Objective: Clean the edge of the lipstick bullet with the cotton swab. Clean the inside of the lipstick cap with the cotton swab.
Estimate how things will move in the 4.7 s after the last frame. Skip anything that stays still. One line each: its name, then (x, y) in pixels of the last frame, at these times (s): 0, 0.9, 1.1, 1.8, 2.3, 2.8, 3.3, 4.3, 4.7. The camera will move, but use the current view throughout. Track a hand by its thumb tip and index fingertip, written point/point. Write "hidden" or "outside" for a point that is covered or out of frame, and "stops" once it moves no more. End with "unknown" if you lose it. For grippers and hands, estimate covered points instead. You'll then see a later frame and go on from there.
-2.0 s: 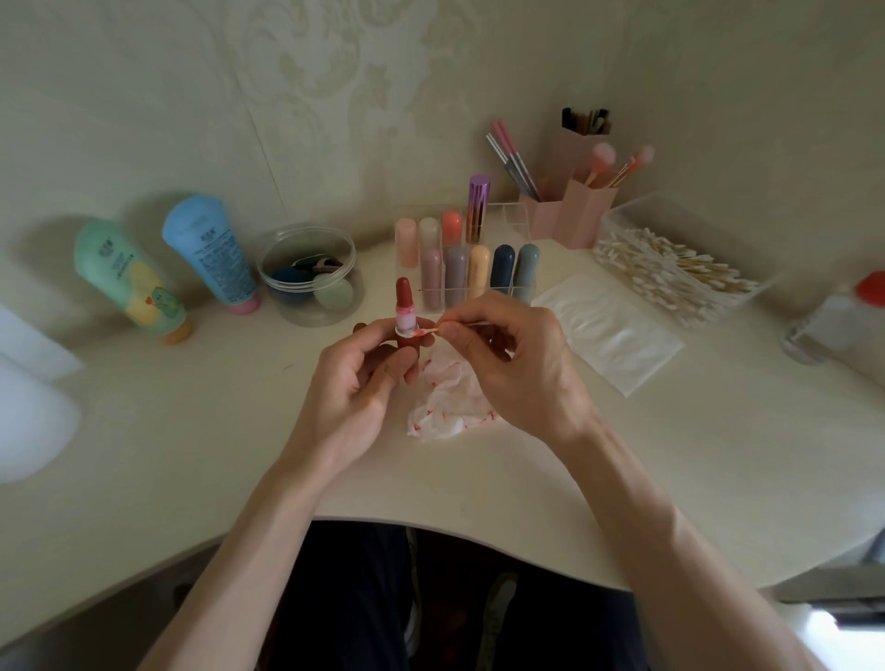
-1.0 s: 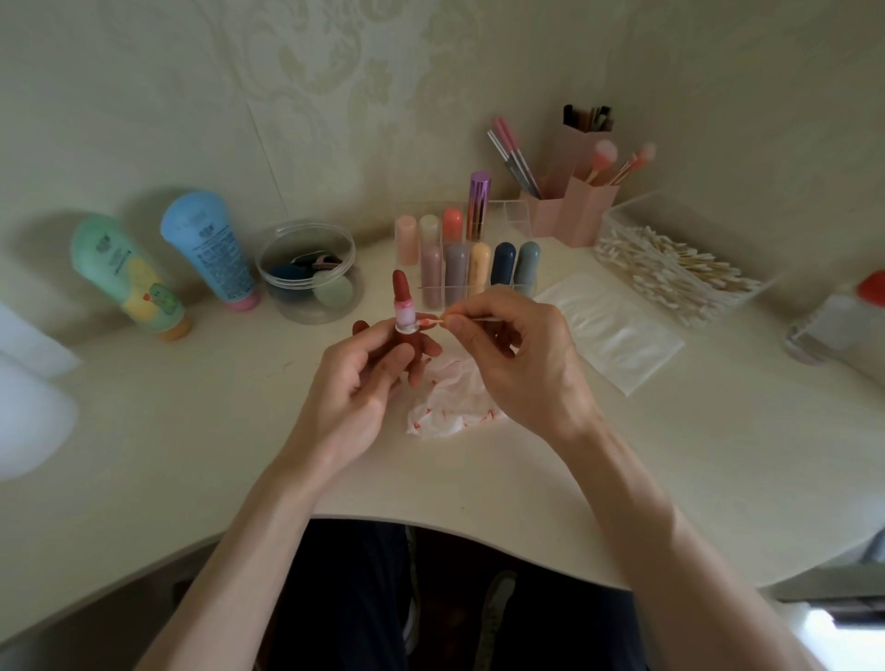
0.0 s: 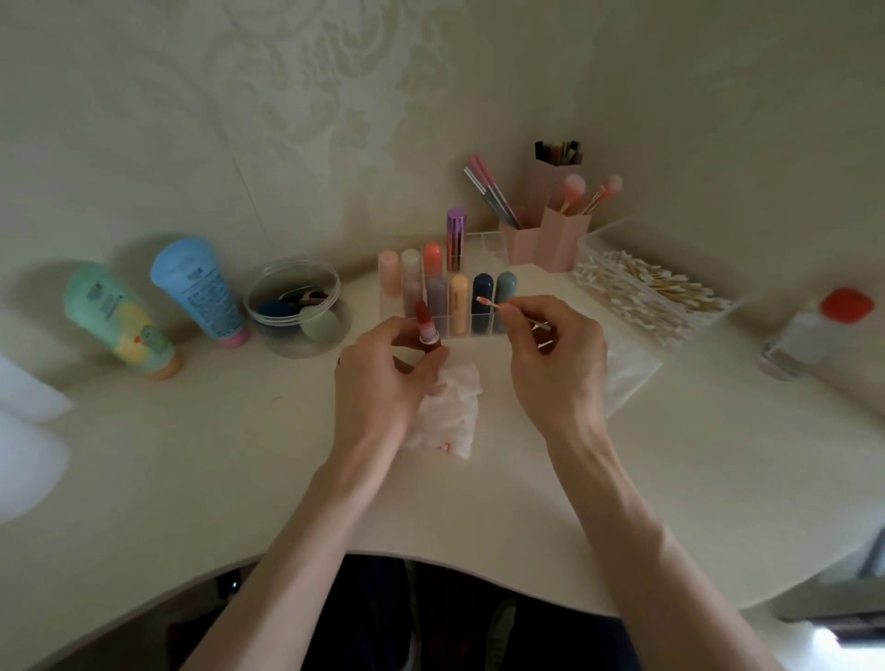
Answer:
dark red lipstick: (427, 331) (445, 327) stops
dark red lipstick cap: (343, 364) (343, 364) (343, 364) (354, 367) (361, 369) (367, 370) (356, 370) (366, 377) (361, 376)
stained cotton swab: (510, 311) (529, 299) (529, 299) (509, 297) (420, 359) (402, 358) (391, 375) (404, 369) (397, 378)
crumpled stained white tissue: (448, 410) (476, 436) stops
left hand: (443, 346)/(434, 340) (457, 348)/(447, 333) (456, 347)/(444, 334) (409, 347)/(411, 351) (359, 366)/(356, 360) (356, 373)/(362, 365) (348, 377)/(358, 358) (358, 384)/(368, 368) (353, 383)/(365, 364)
right hand: (510, 309)/(502, 308) (531, 296)/(522, 292) (529, 298)/(520, 292) (511, 299)/(503, 293) (450, 360)/(424, 350) (439, 356)/(423, 349) (417, 373)/(407, 373) (415, 365)/(417, 371) (411, 374)/(411, 381)

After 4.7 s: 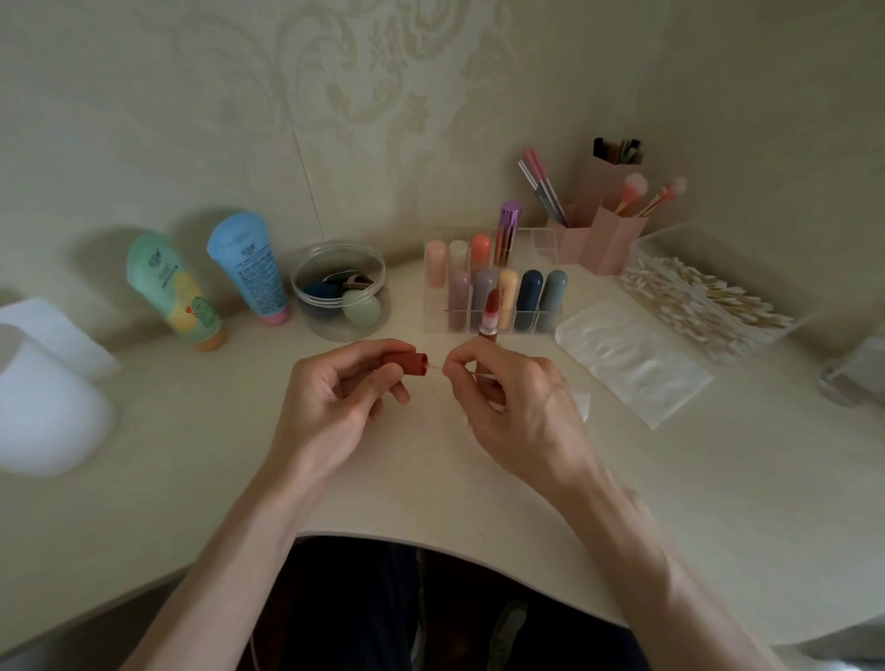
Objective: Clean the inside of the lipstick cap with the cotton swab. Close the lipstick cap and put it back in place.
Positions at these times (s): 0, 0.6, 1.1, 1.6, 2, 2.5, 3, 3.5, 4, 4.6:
dark red lipstick: (489, 318) (489, 318) (489, 318) (489, 318) (489, 318) (487, 321) (450, 335) (438, 344) (438, 347) (452, 357)
dark red lipstick cap: (407, 364) (410, 366) (415, 356) (454, 355) (441, 345) (422, 338) (395, 348) (386, 362) (366, 359) (369, 360)
stained cotton swab: (448, 369) (448, 368) (481, 363) (599, 343) (604, 348) (610, 354) stops
left hand: (395, 370)/(409, 352) (398, 371)/(412, 356) (407, 363)/(417, 348) (453, 372)/(453, 348) (438, 357)/(450, 331) (431, 351)/(430, 335) (441, 352)/(451, 328) (440, 345)/(441, 327) (431, 341)/(429, 331) (441, 349)/(433, 348)
right hand: (456, 367)/(454, 374) (460, 363)/(459, 371) (493, 357)/(489, 356) (610, 341)/(603, 331) (553, 322)/(555, 318) (471, 342)/(491, 333) (463, 364)/(455, 347) (438, 377)/(444, 365) (439, 371)/(440, 341) (439, 376)/(468, 366)

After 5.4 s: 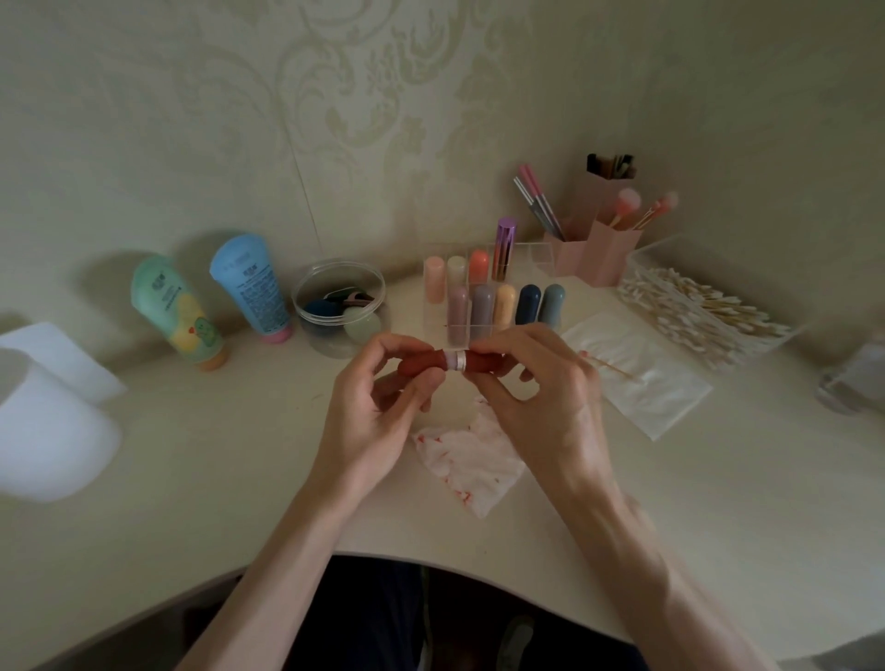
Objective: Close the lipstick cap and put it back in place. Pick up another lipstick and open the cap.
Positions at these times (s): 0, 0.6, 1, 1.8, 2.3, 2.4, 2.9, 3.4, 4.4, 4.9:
dark red lipstick: (477, 361) (473, 370) (475, 363) (443, 328) stops
dark red lipstick cap: (423, 362) (424, 363) (432, 349) (437, 302) stops
peach pink lipstick: (434, 291) (434, 291) (434, 291) (434, 291) (436, 273) (436, 269) (438, 249) (498, 347) (461, 354) (444, 349)
peach pink lipstick cap: (434, 268) (434, 268) (434, 268) (434, 268) (436, 265) (435, 259) (432, 222) (433, 315) hidden hidden
left hand: (440, 373)/(431, 357) (444, 374)/(439, 360) (454, 361)/(448, 339) (445, 314)/(442, 281) (436, 258)/(438, 241) (439, 258)/(444, 242) (448, 222)/(439, 201) (454, 323)/(436, 304) (449, 350)/(449, 334) (431, 344)/(434, 332)
right hand: (474, 370)/(477, 351) (457, 380)/(463, 354) (457, 378)/(460, 343) (498, 368)/(497, 346) (501, 365)/(499, 339) (502, 366)/(499, 341) (498, 358)/(501, 337) (484, 360)/(486, 334) (459, 369)/(453, 351) (469, 358)/(453, 360)

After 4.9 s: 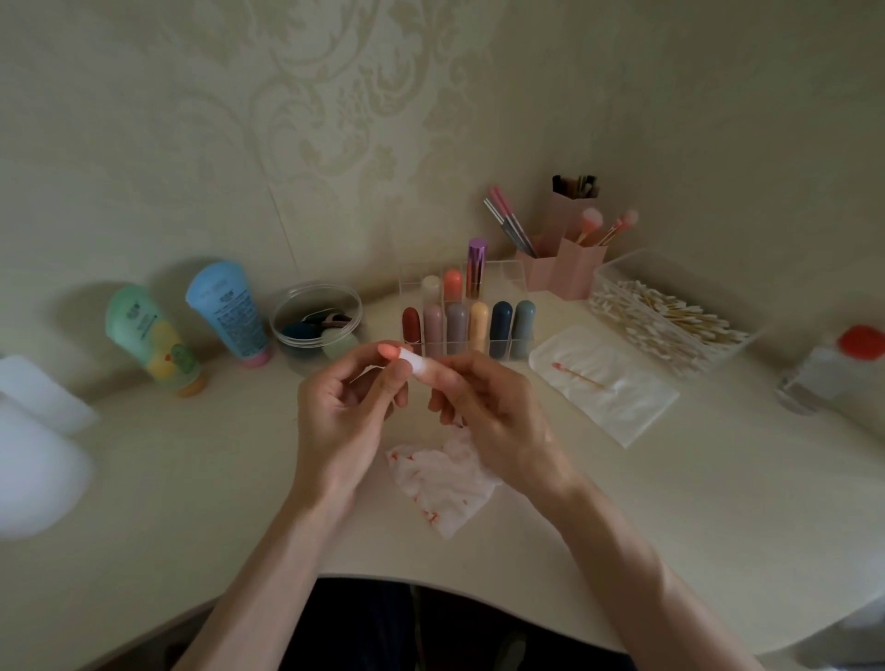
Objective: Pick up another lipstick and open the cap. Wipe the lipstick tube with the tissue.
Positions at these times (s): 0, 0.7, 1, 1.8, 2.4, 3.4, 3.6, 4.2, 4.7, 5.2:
crumpled stained white tissue: (445, 480) (445, 480) (445, 480) (460, 428) (465, 426) (456, 398) (456, 402) (459, 404) (458, 394) (462, 382)
peach pink lipstick: (419, 367) (422, 362) (395, 355) (416, 365) (417, 363) (434, 365) (441, 368) (443, 369) (451, 360) (451, 356)
left hand: (405, 363)/(408, 352) (429, 377)/(431, 341) (415, 369)/(416, 349) (427, 379)/(433, 374) (428, 379)/(433, 378) (429, 389)/(428, 381) (429, 390)/(440, 389) (434, 395)/(438, 404) (441, 396)/(448, 382) (452, 397)/(435, 389)
right hand: (443, 375)/(429, 377) (465, 351)/(432, 409) (459, 362)/(451, 384) (486, 397)/(475, 346) (483, 412)/(480, 404) (463, 383)/(448, 373) (459, 391)/(448, 365) (446, 392)/(431, 377) (451, 373)/(438, 373) (453, 378)/(452, 364)

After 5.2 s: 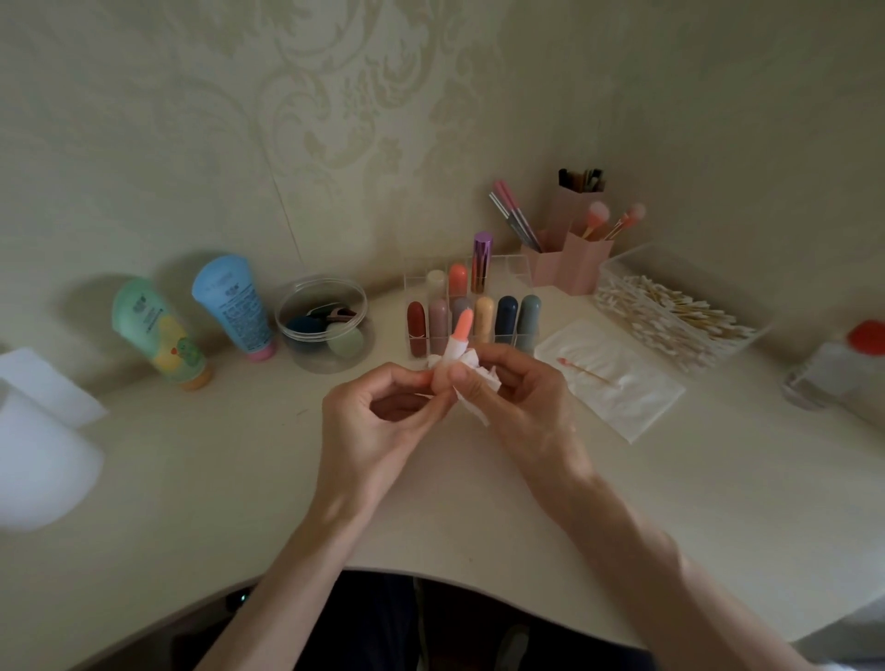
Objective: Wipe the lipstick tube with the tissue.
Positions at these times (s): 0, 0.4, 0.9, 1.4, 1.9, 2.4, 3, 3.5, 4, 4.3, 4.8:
crumpled stained white tissue: (467, 376) (460, 380) (468, 408) (465, 400) (458, 381) stops
peach pink lipstick: (456, 350) (456, 345) (455, 360) (456, 371) (470, 348) (469, 348) (471, 345) (473, 344) (471, 345) (464, 351) (465, 350)
left hand: (458, 391)/(440, 384) (448, 390)/(451, 376) (451, 409)/(457, 401) (464, 412)/(436, 409) (442, 383)/(448, 370) (456, 393)/(442, 380) (445, 378)/(440, 377) (440, 375)/(446, 371) (440, 375)/(453, 370) (455, 397)/(434, 387) (447, 391)/(437, 386)
right hand: (459, 372)/(457, 358) (471, 364)/(436, 378) (460, 384)/(442, 379) (443, 391)/(439, 384) (464, 364)/(442, 364) (463, 359)/(439, 370) (466, 359)/(441, 363) (470, 361)/(446, 362) (467, 361)/(442, 359) (461, 364)/(439, 375) (463, 364)/(440, 375)

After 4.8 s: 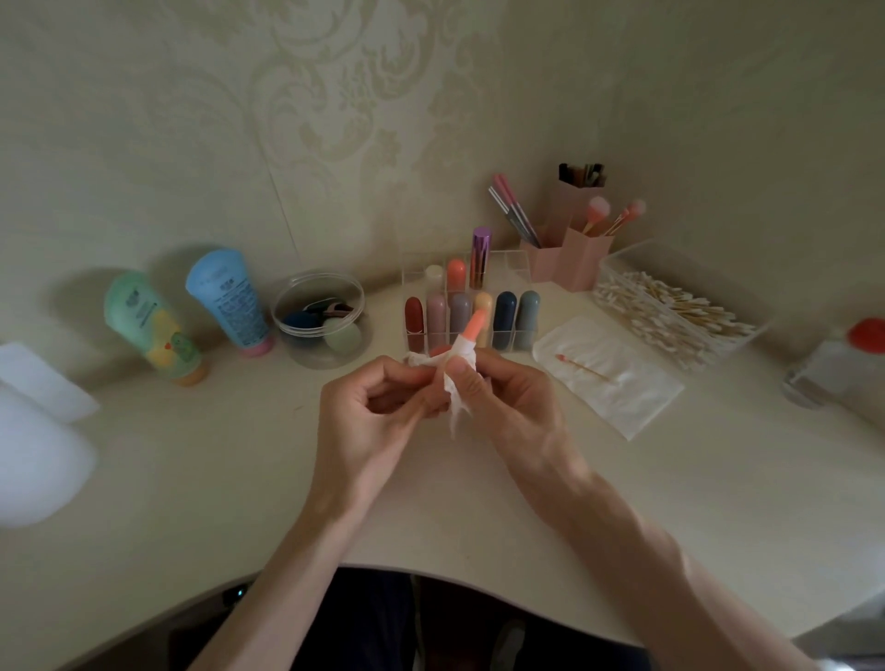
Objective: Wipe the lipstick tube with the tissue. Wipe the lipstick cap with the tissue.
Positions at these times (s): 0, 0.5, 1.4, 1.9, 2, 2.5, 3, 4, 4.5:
crumpled stained white tissue: (454, 380) (451, 380) (505, 373) (546, 364) (544, 366) (535, 364) (519, 379) (449, 394) (458, 398)
peach pink lipstick: (463, 346) (461, 347) (448, 358) (482, 361) (482, 361) (480, 351) (480, 341) stops
peach pink lipstick cap: (385, 374) (385, 374) (385, 374) (385, 374) (385, 374) (385, 374) (392, 374) (408, 374) (407, 377)
left hand: (445, 387)/(435, 382) (451, 394)/(434, 384) (459, 386)/(455, 367) (486, 349)/(482, 366) (487, 353)/(481, 366) (484, 354)/(473, 369) (458, 362)/(444, 349) (411, 375)/(411, 363) (411, 380)/(413, 370)
right hand: (461, 360)/(438, 371) (457, 363)/(435, 378) (502, 347)/(492, 355) (548, 331)/(540, 355) (544, 335)/(536, 357) (545, 331)/(532, 355) (520, 344)/(538, 332) (449, 377)/(445, 362) (442, 389)/(437, 372)

